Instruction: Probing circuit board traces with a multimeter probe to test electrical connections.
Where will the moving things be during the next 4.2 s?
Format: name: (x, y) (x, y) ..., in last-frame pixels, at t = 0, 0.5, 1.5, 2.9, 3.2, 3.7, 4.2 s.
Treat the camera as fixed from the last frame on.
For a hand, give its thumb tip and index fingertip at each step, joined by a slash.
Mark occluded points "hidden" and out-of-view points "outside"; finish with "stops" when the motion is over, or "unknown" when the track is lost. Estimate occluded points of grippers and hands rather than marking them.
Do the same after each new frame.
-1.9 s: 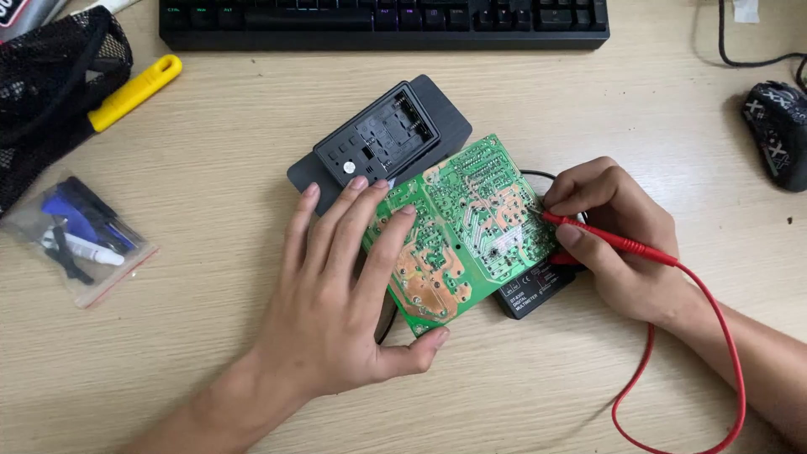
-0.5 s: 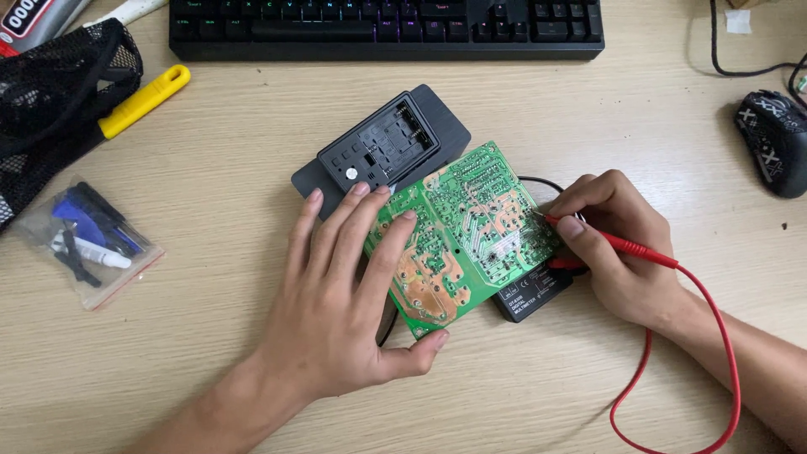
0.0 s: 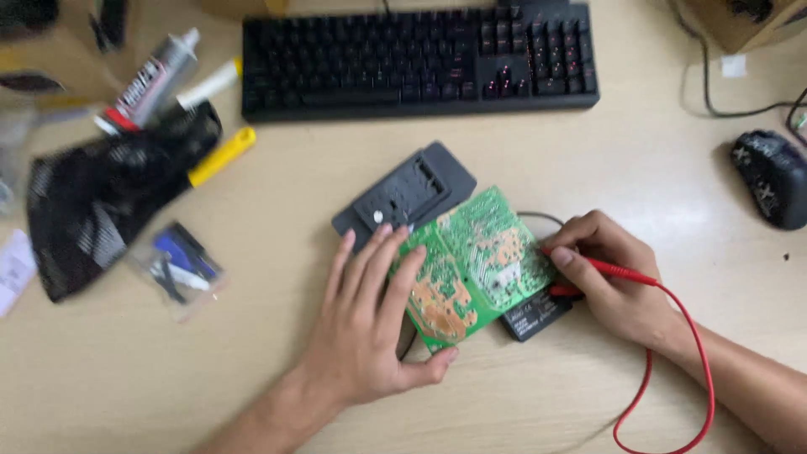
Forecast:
red multimeter probe: (600, 266) (596, 253) (606, 240) (611, 238) (603, 241) (605, 246) (605, 249)
right hand: (559, 251)/(555, 250) (551, 246)/(535, 251) (561, 252)/(553, 241) (576, 248)/(578, 248) (585, 240)/(571, 240) (586, 248)/(575, 250) (584, 252)/(573, 257)

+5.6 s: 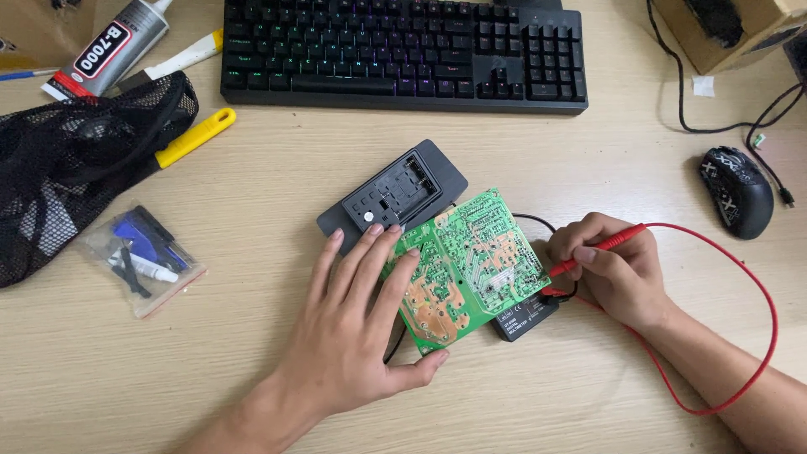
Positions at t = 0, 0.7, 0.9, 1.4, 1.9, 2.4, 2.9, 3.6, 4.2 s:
red multimeter probe: (596, 248) (607, 241) (607, 245) (609, 271) (598, 298) (602, 303) (604, 305) (596, 295) (600, 297)
right hand: (577, 252)/(568, 259) (588, 239)/(577, 238) (588, 243)/(578, 242) (587, 264)/(580, 258) (578, 288)/(574, 283) (579, 292)/(573, 287) (583, 295)/(571, 289) (576, 285)/(572, 281) (580, 286)/(576, 283)

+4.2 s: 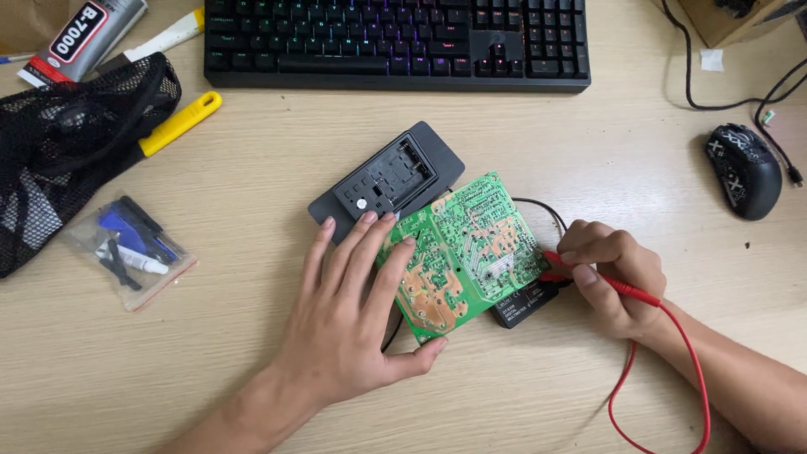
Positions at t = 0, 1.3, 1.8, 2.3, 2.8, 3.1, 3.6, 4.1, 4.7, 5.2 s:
right hand: (582, 268)/(578, 265) (575, 259)/(575, 258) (586, 255)/(584, 254) (589, 254)/(583, 248) (584, 251)/(580, 248) (589, 255)/(585, 249) (598, 261)/(591, 259) (586, 256)/(582, 250) (592, 262)/(589, 261) (587, 260)/(581, 260)

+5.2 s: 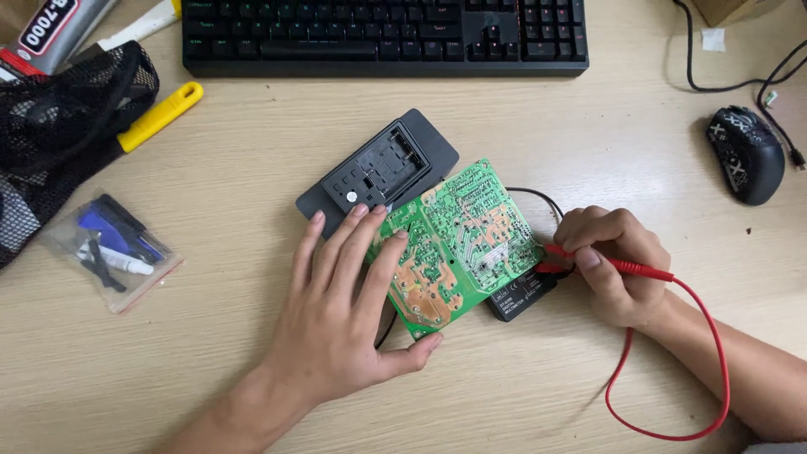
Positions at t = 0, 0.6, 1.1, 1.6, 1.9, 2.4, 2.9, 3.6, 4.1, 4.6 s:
red multimeter probe: (608, 262) (614, 263) (607, 261) (581, 255) (581, 232) (584, 230) (555, 185) (556, 196) (552, 197) (559, 192)
left hand: (442, 334)/(401, 238) (442, 334)/(403, 236) (442, 334)/(402, 237) (440, 333)/(403, 235) (433, 337)/(406, 229) (431, 342)/(405, 222) (438, 339)/(402, 226) (440, 336)/(413, 231) stops
right hand: (586, 249)/(579, 249) (594, 250)/(585, 253) (585, 250)/(577, 248) (552, 253)/(551, 245) (558, 234)/(551, 225) (563, 229)/(563, 221) (534, 184)/(532, 187) (540, 199)/(530, 194) (536, 202)/(527, 193) (540, 194)/(530, 189)

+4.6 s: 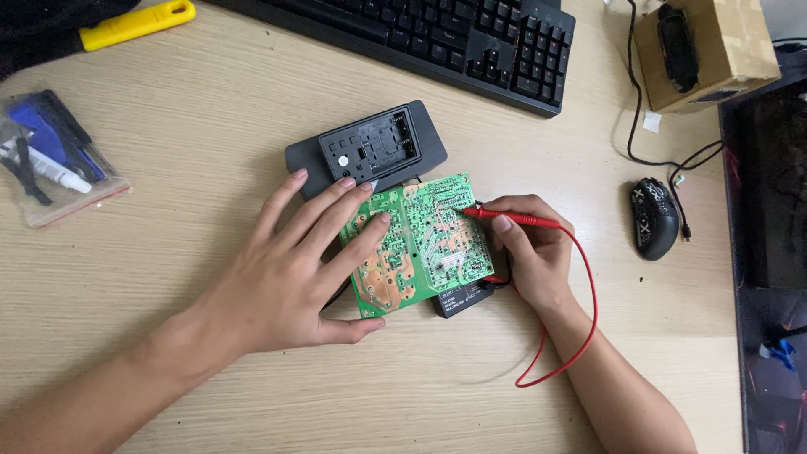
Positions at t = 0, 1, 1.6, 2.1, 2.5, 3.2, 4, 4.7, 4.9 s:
left hand: (386, 323)/(384, 221) (385, 338)/(415, 270) (377, 310)/(394, 285) (375, 311)/(402, 284) (383, 308)/(400, 284) (382, 309)/(405, 282) (380, 304)/(380, 327) (370, 301)/(372, 334) (370, 304)/(369, 337)
right hand: (496, 216)/(489, 209) (505, 216)/(498, 209) (503, 215)/(493, 210) (494, 216)/(485, 212) (497, 215)/(488, 211) (500, 214)/(490, 211) (486, 212)/(471, 209) (490, 214)/(478, 211) (495, 215)/(485, 214)

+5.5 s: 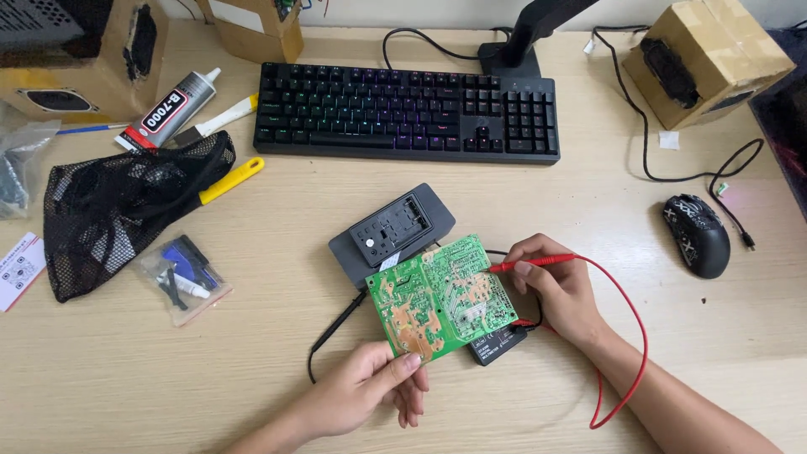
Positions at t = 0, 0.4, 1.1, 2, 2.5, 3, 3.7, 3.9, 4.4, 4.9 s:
red multimeter probe: (531, 262) (527, 263) (527, 264) (531, 271) (539, 285) (547, 278) (549, 265) (543, 266) (542, 258) (538, 258)
right hand: (518, 263)/(508, 266) (513, 265)/(503, 264) (513, 263)/(503, 263) (517, 268)/(510, 269) (525, 286)/(516, 289) (535, 281)/(529, 287) (536, 261)/(529, 274) (528, 262)/(519, 275) (531, 252)/(523, 266) (525, 252)/(518, 266)

